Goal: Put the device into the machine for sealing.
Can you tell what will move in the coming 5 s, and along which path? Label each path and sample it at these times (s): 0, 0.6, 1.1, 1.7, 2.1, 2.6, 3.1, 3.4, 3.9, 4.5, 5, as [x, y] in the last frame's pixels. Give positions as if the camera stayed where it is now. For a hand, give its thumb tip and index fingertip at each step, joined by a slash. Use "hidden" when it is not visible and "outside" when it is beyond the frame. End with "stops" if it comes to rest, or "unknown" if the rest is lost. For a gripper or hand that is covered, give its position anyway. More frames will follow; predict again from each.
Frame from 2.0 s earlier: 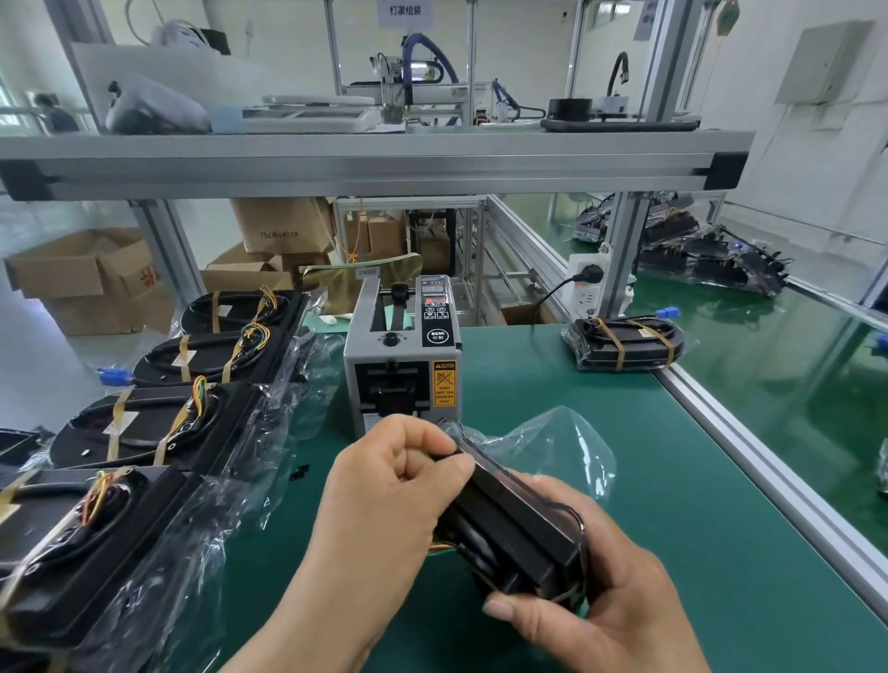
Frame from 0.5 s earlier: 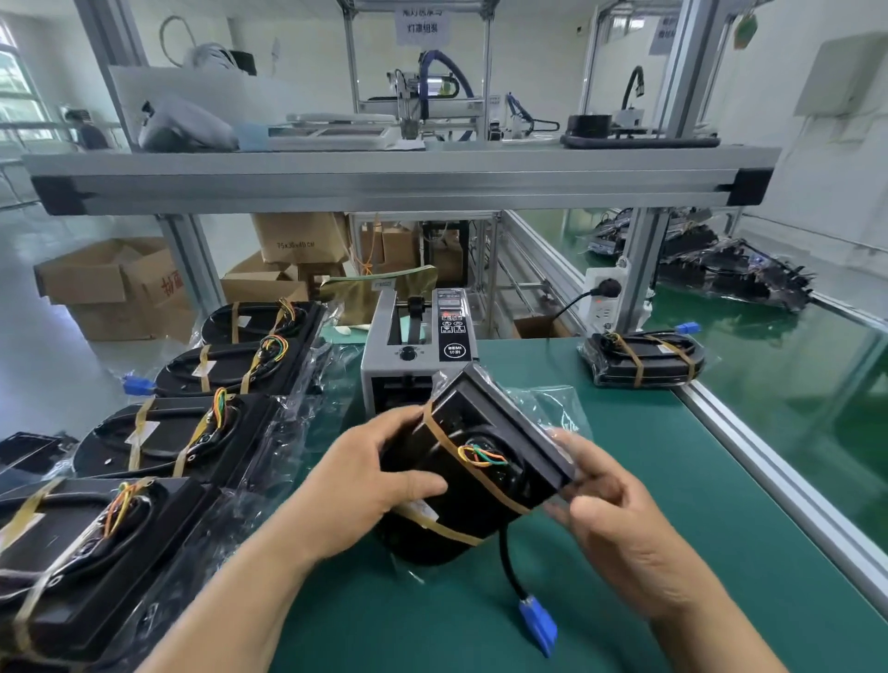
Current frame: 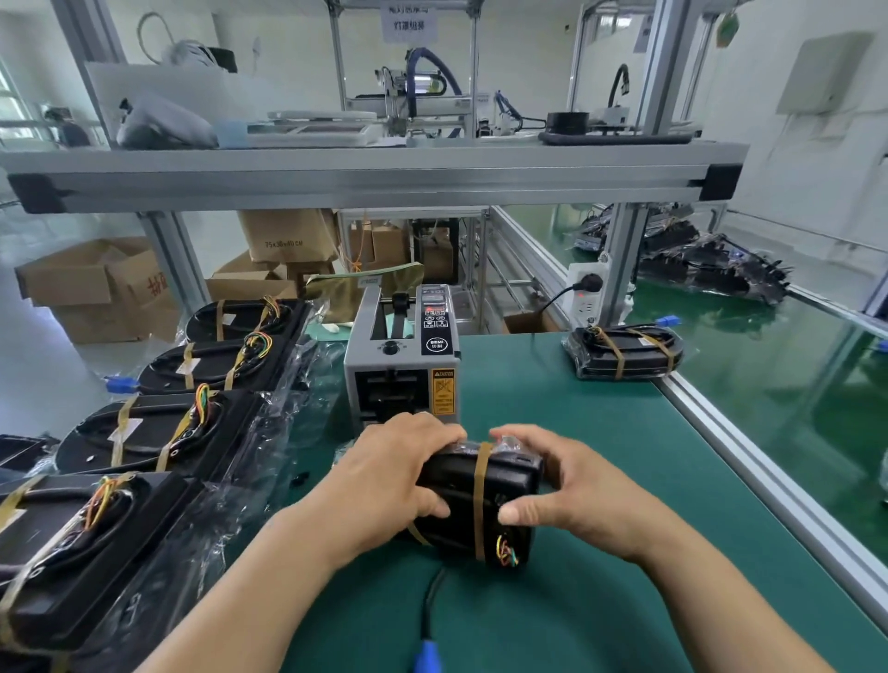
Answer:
black device in plastic film with blue connector: [455, 500] [446, 503] [444, 500] [445, 500] [455, 514] [475, 523] [482, 524] [481, 524] [485, 526] [476, 524] [469, 517]
left hand: [450, 507]/[468, 427] [392, 395]/[403, 405] [385, 397]/[392, 404] [388, 394]/[384, 390] [467, 446]/[469, 456] [508, 472]/[506, 484] [506, 478]/[505, 484] [499, 484]/[503, 486] [503, 474]/[475, 493] [518, 495]/[467, 491] [490, 480]/[468, 474]
right hand: [498, 524]/[487, 439] [492, 544]/[493, 476] [486, 543]/[490, 478] [481, 546]/[488, 477] [470, 552]/[482, 482] [463, 552]/[481, 484] [462, 552]/[482, 486] [460, 552]/[481, 489] [463, 559]/[481, 487] [469, 557]/[481, 486] [470, 553]/[485, 483]

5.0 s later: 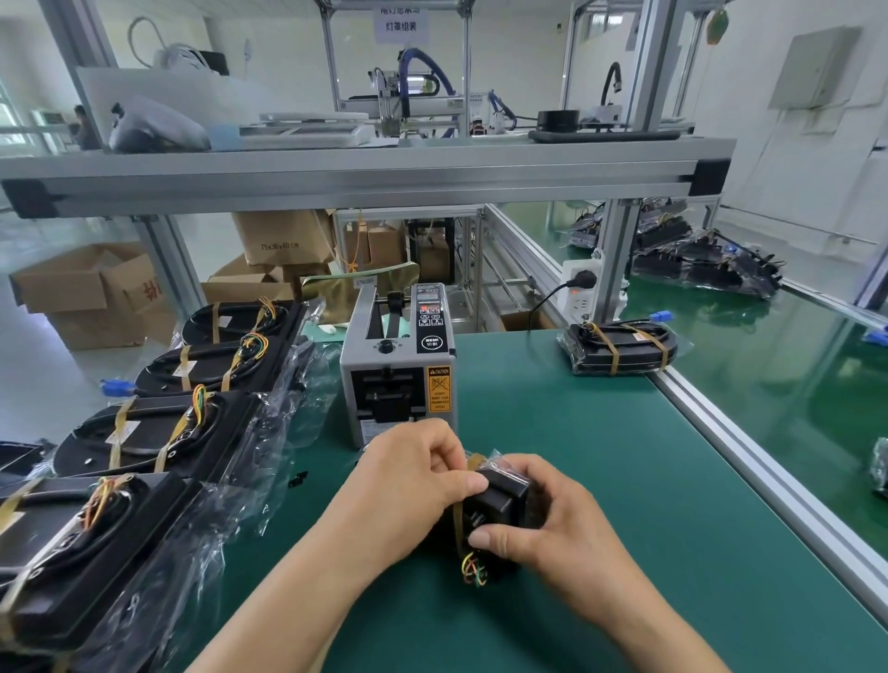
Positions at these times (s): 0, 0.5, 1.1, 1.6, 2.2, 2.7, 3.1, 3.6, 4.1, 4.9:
black device in plastic film with blue connector: [465, 511] [442, 497] [439, 500] [429, 504] [459, 500] [462, 502] [465, 502] [467, 507] [462, 517] [463, 519]
left hand: [486, 474]/[464, 469] [387, 464]/[390, 419] [399, 431]/[397, 437] [403, 437]/[403, 437] [376, 398]/[382, 404] [387, 388]/[390, 397] [385, 390]/[382, 390] [430, 432]/[431, 452] [414, 440]/[408, 454] [423, 446]/[419, 461]
right hand: [466, 546]/[480, 478] [473, 548]/[481, 481] [471, 558]/[476, 474] [408, 455]/[433, 443] [469, 425]/[478, 451] [470, 428]/[472, 450] [468, 424]/[473, 447] [465, 431]/[470, 453] [440, 429]/[449, 449] [451, 425]/[451, 444]

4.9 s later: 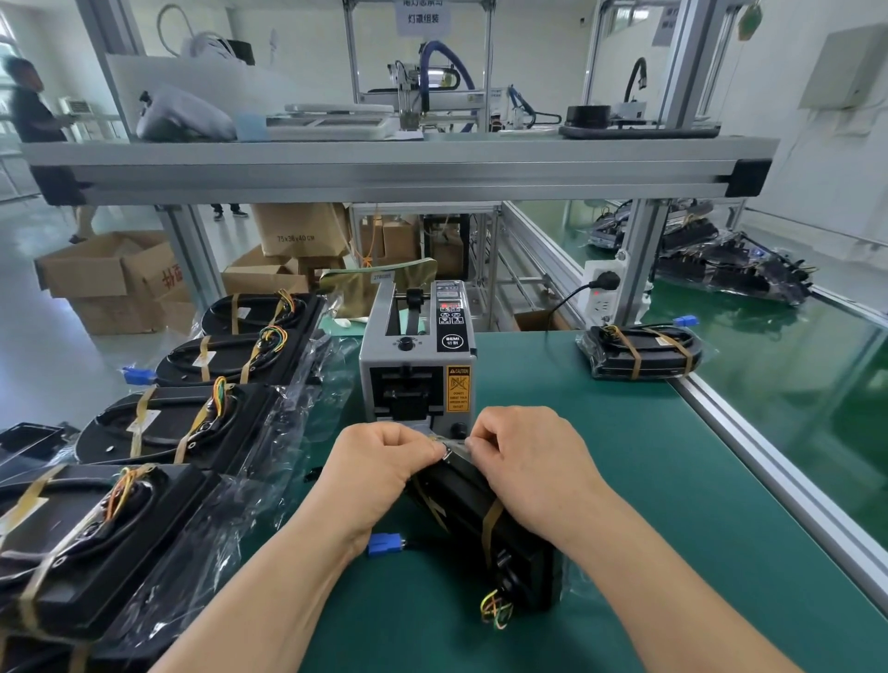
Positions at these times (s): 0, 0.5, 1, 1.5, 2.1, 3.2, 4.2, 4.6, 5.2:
black device in plastic film with blue connector: [483, 525] [482, 525] [485, 526] [486, 526] [492, 526] [487, 514] [288, 307] [271, 322] [258, 335]
left hand: [443, 447]/[439, 463] [445, 449]/[435, 461] [439, 434]/[429, 439] [446, 436]/[431, 437] [459, 457]/[433, 432] [360, 452]/[368, 462] [145, 280]/[167, 296] [167, 301]/[171, 319] [156, 321]/[149, 352]
right hand: [473, 427]/[472, 447] [469, 429]/[471, 450] [470, 429]/[474, 454] [471, 429]/[475, 450] [475, 429]/[479, 445] [462, 496]/[479, 475] [303, 236]/[315, 262] [264, 325]/[297, 284] [258, 331]/[285, 297]

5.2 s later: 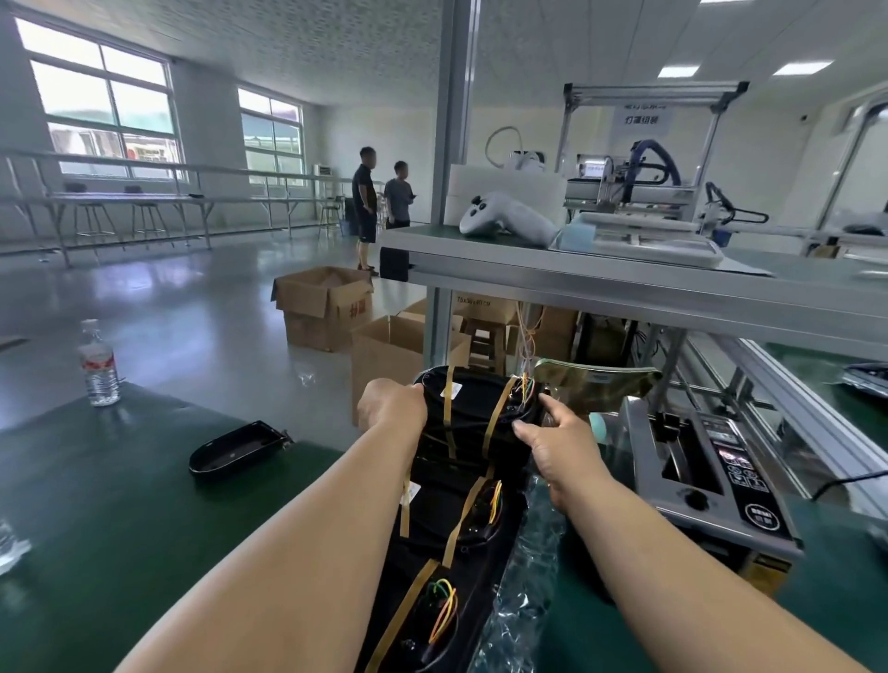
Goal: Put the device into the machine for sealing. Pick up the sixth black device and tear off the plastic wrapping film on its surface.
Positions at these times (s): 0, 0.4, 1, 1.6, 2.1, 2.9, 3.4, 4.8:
black device in plastic film with blue connector: [475, 411] [468, 411] [418, 392] stops
left hand: [415, 386]/[402, 413] [397, 397]/[392, 398] [675, 499]/[693, 475] outside outside outside outside outside
right hand: [513, 427]/[536, 394] [520, 438]/[549, 400] [802, 659]/[774, 637] outside outside outside outside outside

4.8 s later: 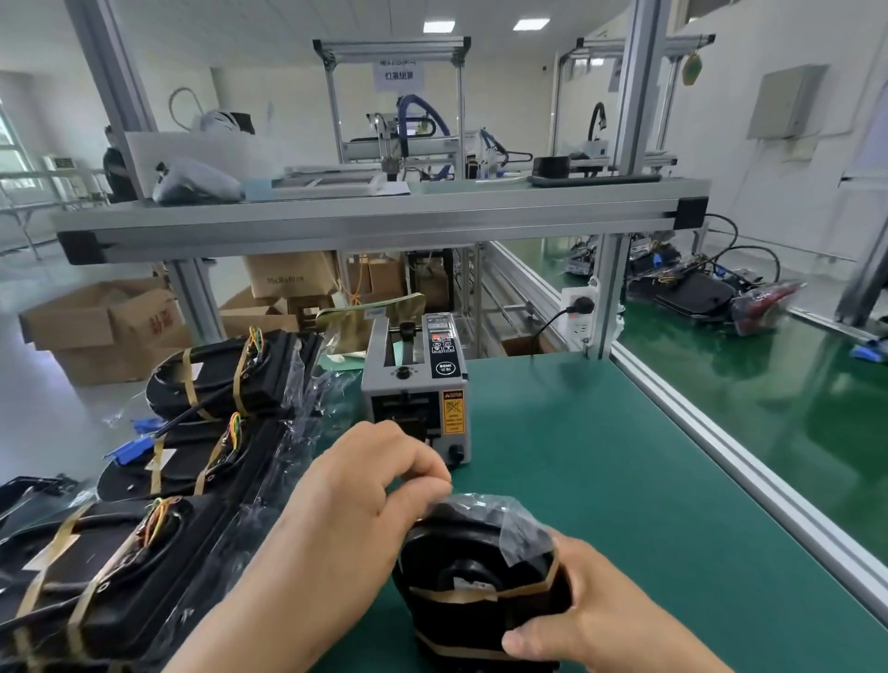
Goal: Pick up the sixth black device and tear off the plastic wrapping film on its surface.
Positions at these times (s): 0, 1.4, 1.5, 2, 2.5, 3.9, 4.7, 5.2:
black device in plastic film with blue connector: [481, 586] [491, 518] [493, 516] [495, 521] [490, 511] stops
left hand: [445, 481]/[448, 486] [473, 423]/[475, 421] [474, 428]/[479, 426] [390, 431]/[396, 437] [402, 421]/[404, 425] [466, 459]/[465, 484] stops
right hand: [504, 631]/[462, 522] [510, 574]/[493, 505] [495, 582]/[487, 478] [495, 569]/[480, 478] [487, 573]/[476, 478] [481, 570]/[472, 482] stops

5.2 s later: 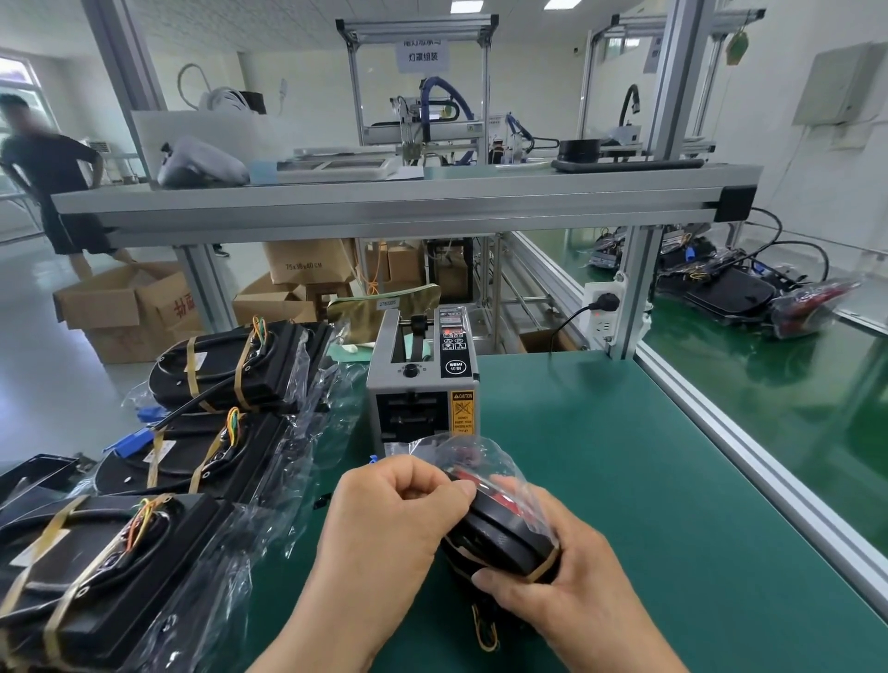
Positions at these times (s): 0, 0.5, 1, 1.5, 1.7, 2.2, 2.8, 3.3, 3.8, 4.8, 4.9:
black device in plastic film with blue connector: [497, 536] [495, 536] [492, 535] [497, 540] [493, 540] [497, 538] [491, 540] [443, 540] [446, 545] [465, 537] [464, 538]
left hand: [476, 479]/[461, 507] [469, 474]/[459, 510] [435, 469]/[434, 469] [489, 491]/[445, 470] [458, 480]/[445, 481] [473, 498]/[453, 466] [466, 535]/[457, 461] [468, 553]/[467, 458] [478, 564]/[480, 464] [392, 408]/[398, 415] [400, 420]/[405, 427]
right hand: [479, 592]/[476, 497] [477, 588]/[474, 492] [479, 594]/[473, 496] [481, 593]/[473, 500] [477, 594]/[474, 492] [480, 594]/[477, 492] [522, 591]/[503, 483] [515, 527]/[505, 507] [524, 481]/[525, 500] [522, 527]/[511, 498] [520, 530]/[511, 502]

